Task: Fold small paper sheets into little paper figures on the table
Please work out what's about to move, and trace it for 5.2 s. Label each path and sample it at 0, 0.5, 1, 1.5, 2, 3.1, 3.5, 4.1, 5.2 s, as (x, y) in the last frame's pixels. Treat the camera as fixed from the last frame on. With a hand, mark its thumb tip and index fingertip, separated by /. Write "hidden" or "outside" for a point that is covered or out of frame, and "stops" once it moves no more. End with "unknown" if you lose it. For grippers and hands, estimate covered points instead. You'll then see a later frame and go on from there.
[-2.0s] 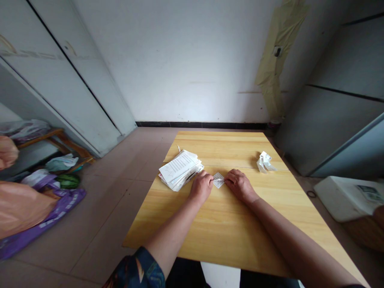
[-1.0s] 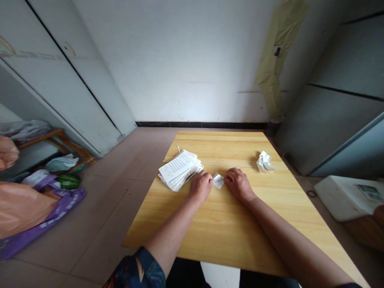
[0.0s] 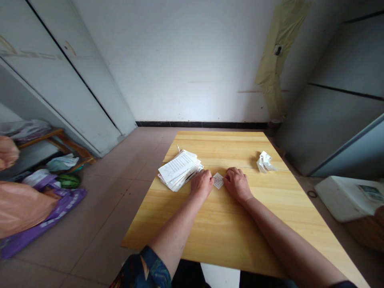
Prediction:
left hand: (212, 178)/(210, 180) (213, 177)/(210, 177) (210, 177)/(210, 176) (210, 179)/(220, 176) (217, 184)/(223, 180) (216, 184)/(222, 181) (216, 185)/(222, 182) (213, 184)/(220, 181) (215, 181)/(218, 181)
right hand: (226, 178)/(226, 180) (226, 178)/(226, 180) (227, 178)/(226, 179) (225, 176)/(225, 178) (225, 174)/(225, 175) (229, 178)/(225, 177) (226, 180)/(219, 174) (227, 179)/(220, 176) (223, 177)/(224, 174)

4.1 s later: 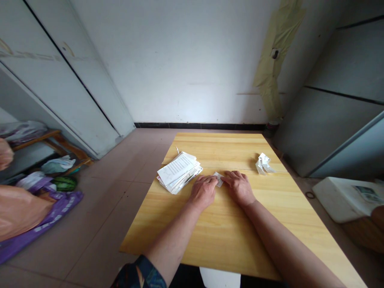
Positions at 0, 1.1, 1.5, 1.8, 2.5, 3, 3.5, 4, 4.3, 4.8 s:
left hand: (212, 186)/(219, 183) (214, 183)/(218, 183) (213, 183)/(214, 172) (213, 184)/(214, 177) (212, 181)/(213, 181) (211, 182)/(215, 185) stops
right hand: (226, 181)/(219, 178) (223, 179)/(223, 176) (219, 182)/(218, 180) (219, 182)/(218, 181) (220, 181)/(220, 182) (217, 183)/(218, 186) (222, 184)/(220, 183) (221, 183)/(222, 186) (222, 184)/(221, 186) (224, 188)/(219, 187)

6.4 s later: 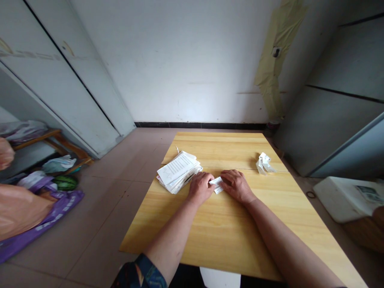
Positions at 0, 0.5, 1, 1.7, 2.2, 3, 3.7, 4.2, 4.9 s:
left hand: (212, 184)/(213, 182) (213, 183)/(215, 182) (216, 182)/(215, 185) (216, 181)/(215, 186) (216, 181)/(216, 184) (213, 179)/(213, 181) (207, 175)/(204, 171) (210, 178)/(214, 175) (209, 183)/(214, 186)
right hand: (221, 182)/(219, 178) (220, 182)/(218, 181) (220, 183)/(219, 180) (222, 179)/(222, 183) (221, 180)/(221, 182) (220, 182)/(220, 184) (226, 182)/(221, 174) (223, 178)/(224, 181) (222, 185)/(222, 188)

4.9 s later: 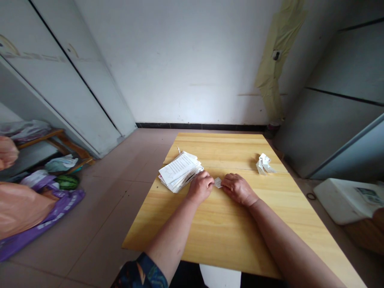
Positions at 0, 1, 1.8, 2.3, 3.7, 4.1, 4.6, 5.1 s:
left hand: (210, 183)/(214, 186) (210, 182)/(211, 187) (211, 181)/(211, 184) (212, 181)/(210, 182) (218, 195)/(224, 187) (219, 198)/(225, 189) stops
right hand: (222, 185)/(223, 188) (224, 180)/(225, 185) (225, 181)/(226, 184) (225, 180)/(226, 183) (224, 181)/(225, 182) (228, 182)/(228, 183) (223, 190)/(218, 185) (225, 188)/(221, 188)

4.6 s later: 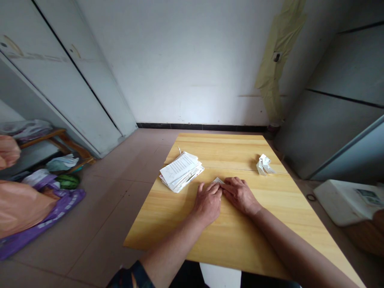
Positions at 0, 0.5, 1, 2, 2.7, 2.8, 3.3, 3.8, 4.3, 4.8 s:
left hand: (219, 197)/(225, 190) (220, 199)/(224, 189) (221, 201)/(223, 191) (221, 201)/(222, 189) (221, 204)/(219, 190) (220, 204)/(218, 192) (220, 204)/(219, 191) (219, 204)/(219, 190) (219, 204)/(219, 192) (218, 204)/(218, 194)

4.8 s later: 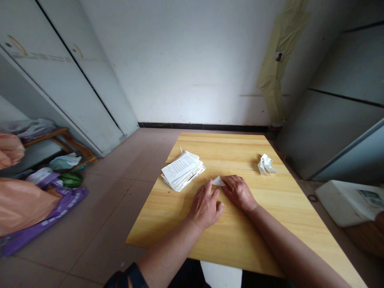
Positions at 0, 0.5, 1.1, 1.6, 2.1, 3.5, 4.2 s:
left hand: (220, 203)/(219, 194) (220, 203)/(220, 194) (216, 196)/(218, 183) (222, 177)/(222, 178) (222, 180)/(221, 178) (216, 178)/(217, 172) (217, 180)/(216, 177)
right hand: (223, 185)/(220, 180) (226, 186)/(222, 179) (230, 184)/(227, 183) (228, 183)/(228, 183) (224, 188)/(222, 187) (216, 180)/(215, 177) (216, 182)/(218, 179)

